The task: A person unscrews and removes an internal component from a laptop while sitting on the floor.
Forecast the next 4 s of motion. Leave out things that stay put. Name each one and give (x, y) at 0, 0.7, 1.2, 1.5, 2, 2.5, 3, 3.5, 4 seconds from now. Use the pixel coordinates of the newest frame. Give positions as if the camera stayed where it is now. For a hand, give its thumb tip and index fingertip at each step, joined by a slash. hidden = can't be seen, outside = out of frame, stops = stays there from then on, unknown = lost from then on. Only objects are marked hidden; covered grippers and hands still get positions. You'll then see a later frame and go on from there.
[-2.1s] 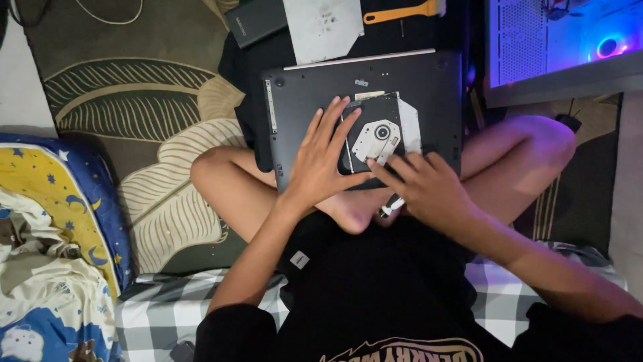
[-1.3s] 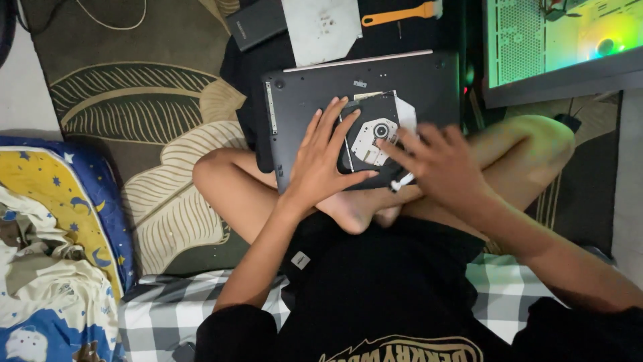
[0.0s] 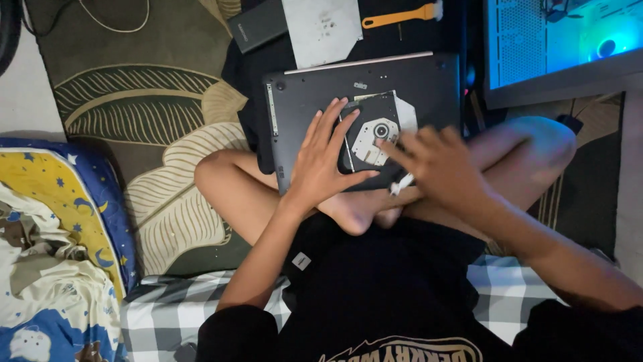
black and white screwdriver: (406, 181) (408, 176) (422, 165) (415, 170) (406, 176) (396, 187) (401, 184) (393, 200) (401, 181)
right hand: (409, 166)/(384, 144) (407, 164)/(383, 136) (438, 147)/(402, 122) (431, 151)/(394, 125) (419, 147)/(391, 127) (382, 205)/(372, 140) (386, 198)/(378, 143) (380, 200)/(370, 160) (403, 161)/(377, 144)

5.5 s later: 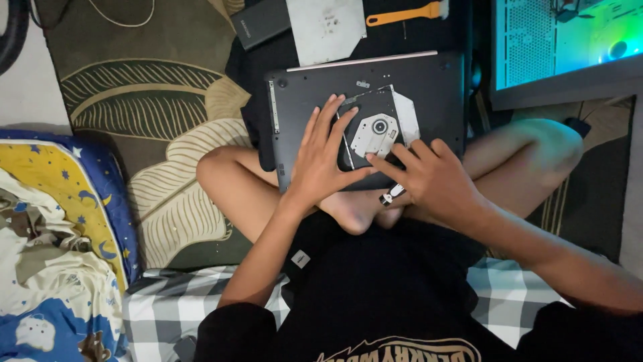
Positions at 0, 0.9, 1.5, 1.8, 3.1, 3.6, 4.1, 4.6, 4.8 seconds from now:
black and white screwdriver: (396, 192) (395, 191) (394, 190) (396, 185) (403, 179) (425, 148) (440, 116) (421, 124) (420, 123)
left hand: (374, 170)/(356, 109) (374, 171)/(356, 109) (376, 170)/(356, 109) (377, 171)/(356, 109) (377, 171)/(358, 110) (380, 171)/(360, 112) (383, 171)/(372, 115) stops
right hand: (385, 205)/(371, 154) (390, 204)/(371, 156) (396, 197)/(369, 153) (392, 192)/(377, 145) (393, 185)/(378, 149) (420, 149)/(397, 121) (428, 126)/(486, 76) (415, 137)/(458, 107) (413, 134)/(455, 106)

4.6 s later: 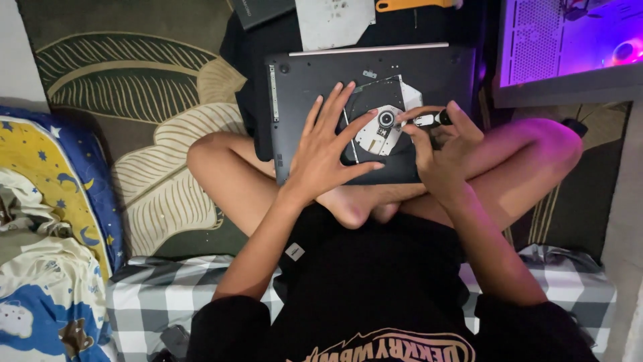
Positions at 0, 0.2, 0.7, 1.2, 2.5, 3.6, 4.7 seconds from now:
black and white screwdriver: (424, 120) (422, 119) (415, 123) (408, 129) (404, 129) (404, 131) (405, 169)
right hand: (416, 133)/(464, 105) (414, 130)/(460, 103) (406, 134)/(437, 110) (400, 137)/(422, 110) (396, 139)/(409, 115) (392, 135)/(422, 125) (403, 171)/(382, 139)

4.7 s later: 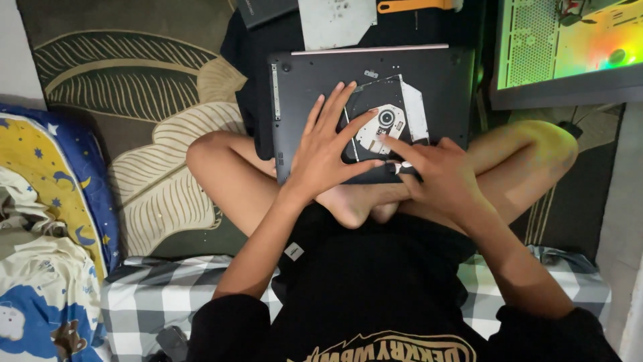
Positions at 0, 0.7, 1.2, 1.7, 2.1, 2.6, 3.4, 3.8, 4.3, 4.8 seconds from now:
black and white screwdriver: (404, 167) (403, 167) (395, 184) (436, 142) (451, 105) (437, 114) (426, 113) (441, 108) (431, 109) (438, 107)
left hand: (381, 163)/(376, 110) (381, 164)/(376, 112) (378, 164)/(375, 112) (380, 161)/(370, 105) (360, 125)/(349, 103) (377, 117)/(372, 82) (386, 127)/(377, 83) (377, 120)/(379, 81) (383, 127)/(376, 82) (377, 120)/(379, 83)
right hand: (402, 170)/(381, 137) (410, 173)/(386, 134) (398, 194)/(375, 152) (423, 149)/(421, 134) (424, 105)/(441, 100) (408, 114)/(412, 109) (401, 115)/(397, 114) (416, 109)/(419, 107) (408, 109)/(408, 106) (413, 108)/(417, 107)

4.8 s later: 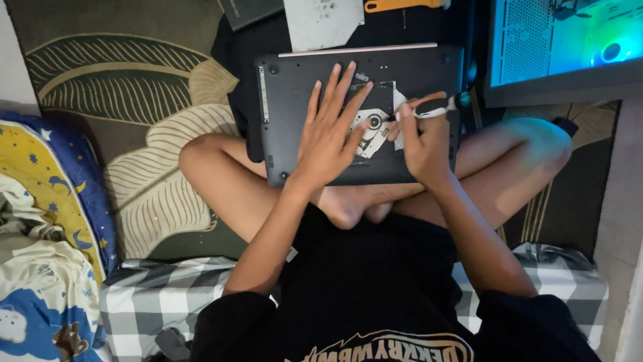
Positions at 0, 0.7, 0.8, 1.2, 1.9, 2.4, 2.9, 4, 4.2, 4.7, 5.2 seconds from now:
right hand: (405, 109)/(409, 109) (399, 112)/(399, 109) (397, 113)/(399, 108) (399, 112)/(392, 117) (404, 109)/(403, 107) (401, 110)/(399, 110) (407, 110)/(411, 107) (400, 112)/(394, 114) (398, 112)/(392, 115) (402, 111)/(400, 107) (397, 112)/(393, 117)

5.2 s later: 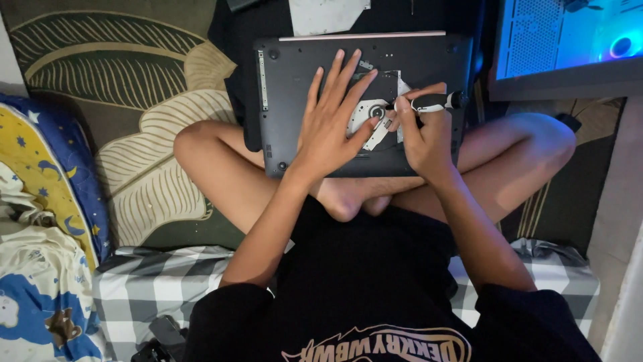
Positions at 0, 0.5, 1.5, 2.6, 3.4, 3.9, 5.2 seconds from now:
black and white screwdriver: (427, 104) (435, 101) (434, 100) (438, 101) outside (404, 20) (404, 20)
orange-handled brush: outside outside outside outside outside outside (391, 139)
left hand: (378, 119)/(374, 74) (378, 120)/(373, 75) (378, 116)/(372, 74) (362, 103)/(370, 74) (377, 109)/(373, 78) (373, 107)/(368, 76) (367, 158)/(350, 79)
right hand: (403, 102)/(397, 107) (410, 100)/(408, 98) (409, 100)/(399, 104) (410, 102)/(414, 98) (437, 4)/outside outside (369, 139)/(375, 134)

